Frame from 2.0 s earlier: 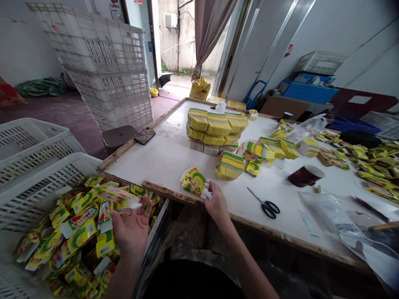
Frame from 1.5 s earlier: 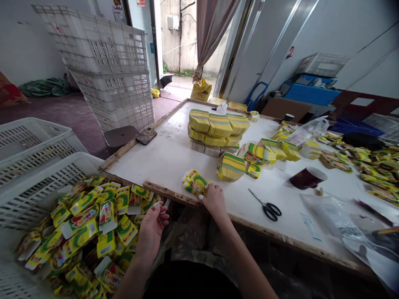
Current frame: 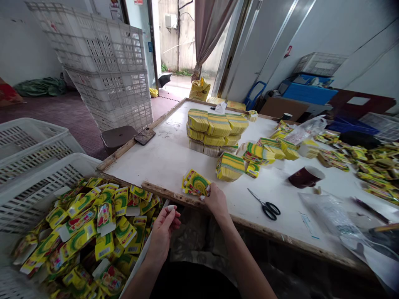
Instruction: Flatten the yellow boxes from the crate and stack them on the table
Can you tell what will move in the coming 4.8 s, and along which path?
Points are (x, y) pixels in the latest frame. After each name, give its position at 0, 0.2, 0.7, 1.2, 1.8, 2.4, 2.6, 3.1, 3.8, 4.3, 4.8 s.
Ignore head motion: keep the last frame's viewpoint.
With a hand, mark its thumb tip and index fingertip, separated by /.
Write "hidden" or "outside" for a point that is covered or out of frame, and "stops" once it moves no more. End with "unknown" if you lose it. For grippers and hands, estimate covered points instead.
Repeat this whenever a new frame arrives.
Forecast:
yellow carton box: (197, 184) (199, 179) (163, 211) (178, 206) (185, 220) (189, 222) (188, 226) (182, 223) hidden hidden hidden
yellow carton box: hidden hidden (195, 184) (195, 184) (195, 184) (195, 184) (195, 184) (195, 184) (195, 184) (183, 192) (178, 208)
left hand: (175, 211)/(176, 208) (177, 210)/(178, 204) (155, 201)/(167, 203) (163, 205)/(172, 201) (189, 239)/(183, 210) (193, 232)/(185, 208) (192, 235)/(189, 212) (184, 231)/(181, 212) (134, 200)/(136, 200) (160, 210)/(167, 196) (171, 207)/(175, 204)
right hand: (204, 196)/(207, 192) (204, 195)/(205, 192) (172, 236)/(179, 217) (182, 218)/(181, 216) (190, 222)/(182, 206) (193, 213)/(183, 209) (183, 230)/(185, 201) (189, 228)/(181, 217) (207, 194)/(205, 189) (197, 206)/(199, 202) (182, 220)/(184, 211)

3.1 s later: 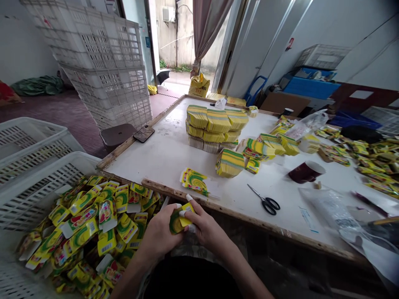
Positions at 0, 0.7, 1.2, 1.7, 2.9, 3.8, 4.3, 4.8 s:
yellow carton box: (195, 180) (195, 181) (183, 188) (178, 204) (187, 215) (183, 212) hidden hidden
yellow carton box: hidden hidden (196, 179) (196, 179) (196, 179) (196, 179) (196, 180) (158, 207)
left hand: (185, 227)/(181, 208) (134, 197)/(136, 197) (160, 206)/(167, 193) (171, 203)/(175, 200) (189, 225)/(187, 204) (182, 221)/(177, 201) (152, 203)/(159, 199) (150, 198)/(164, 198)
right hand: (189, 224)/(181, 213) (207, 190)/(205, 185) (197, 202)/(199, 198) (182, 215)/(184, 207) (183, 222)/(182, 197) (184, 223)/(184, 200) (208, 191)/(206, 179) (169, 236)/(175, 209)

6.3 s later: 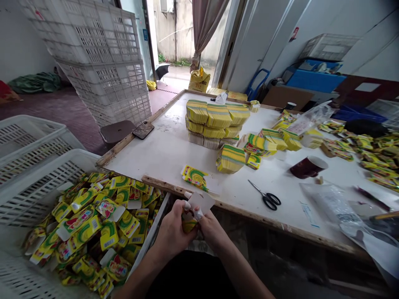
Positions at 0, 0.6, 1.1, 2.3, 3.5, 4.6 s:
yellow carton box: (191, 216) (183, 211) (139, 189) hidden hidden hidden
yellow carton box: (195, 177) (195, 177) (195, 177) (180, 201) (187, 211) hidden
left hand: (194, 224)/(189, 208) (183, 221)/(180, 203) (151, 198)/(147, 190) unknown
right hand: (191, 208)/(183, 196) (193, 219)/(182, 209) (197, 197)/(202, 179) (183, 214)/(185, 202) (188, 219)/(183, 196) (206, 187)/(203, 176)

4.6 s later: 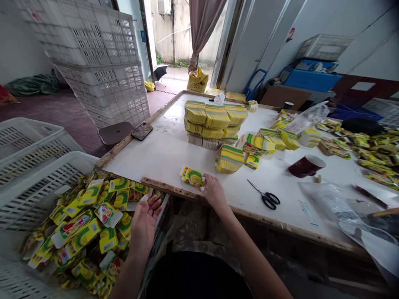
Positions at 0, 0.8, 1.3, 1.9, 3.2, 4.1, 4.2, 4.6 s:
yellow carton box: (193, 178) (163, 205) (177, 200) (178, 197) (181, 210) (180, 214) stops
left hand: (142, 199)/(147, 196) (161, 200)/(167, 198) (169, 199)/(170, 192) (173, 202)/(176, 196) (188, 221)/(175, 196) (183, 221)/(177, 204) stops
right hand: (204, 187)/(202, 176) (165, 238)/(171, 208) (184, 214)/(181, 203) (185, 214)/(182, 207) (191, 201)/(186, 194) (187, 220)/(179, 211) (188, 220)/(180, 215) (185, 222)/(180, 218)

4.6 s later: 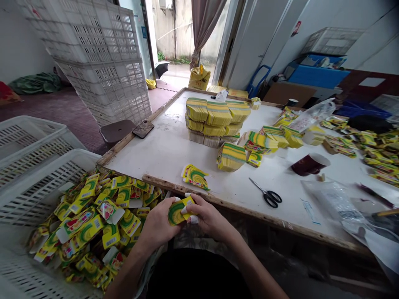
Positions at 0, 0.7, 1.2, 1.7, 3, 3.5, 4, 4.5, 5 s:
yellow carton box: (196, 177) (195, 175) (177, 186) (171, 196) (192, 214) (184, 214) (183, 214) hidden hidden
left hand: (184, 219)/(179, 201) (130, 193)/(129, 194) (160, 199)/(170, 183) (161, 194)/(176, 190) (192, 223)/(189, 202) (187, 218)/(183, 198) (180, 226)/(182, 204) unknown
right hand: (186, 219)/(182, 215) (207, 186)/(204, 176) (189, 199)/(194, 181) (178, 213)/(182, 198) (190, 206)/(185, 198) (189, 216)/(180, 199) (191, 224)/(186, 216) (203, 187)/(204, 175) (202, 184)/(209, 171)

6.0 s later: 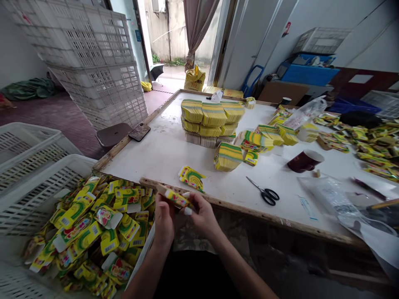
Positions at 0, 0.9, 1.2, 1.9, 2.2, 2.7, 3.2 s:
yellow carton box: (174, 198) (192, 218) (186, 214) (181, 215) (130, 194) (125, 194) (125, 194)
yellow carton box: (192, 178) (192, 178) (192, 178) (192, 178) (192, 178) (193, 176) (187, 187)
left hand: (162, 200)/(172, 195) (192, 232)/(187, 202) (190, 231)/(187, 207) (184, 224)/(181, 207) (154, 201)/(131, 187) (165, 203)/(152, 190) (185, 200)/(185, 183)
right hand: (179, 211)/(181, 201) (190, 209)/(184, 198) (186, 222)/(180, 199) (186, 224)/(178, 215) (195, 194)/(196, 179) (201, 188)/(203, 174) (197, 193)/(199, 182)

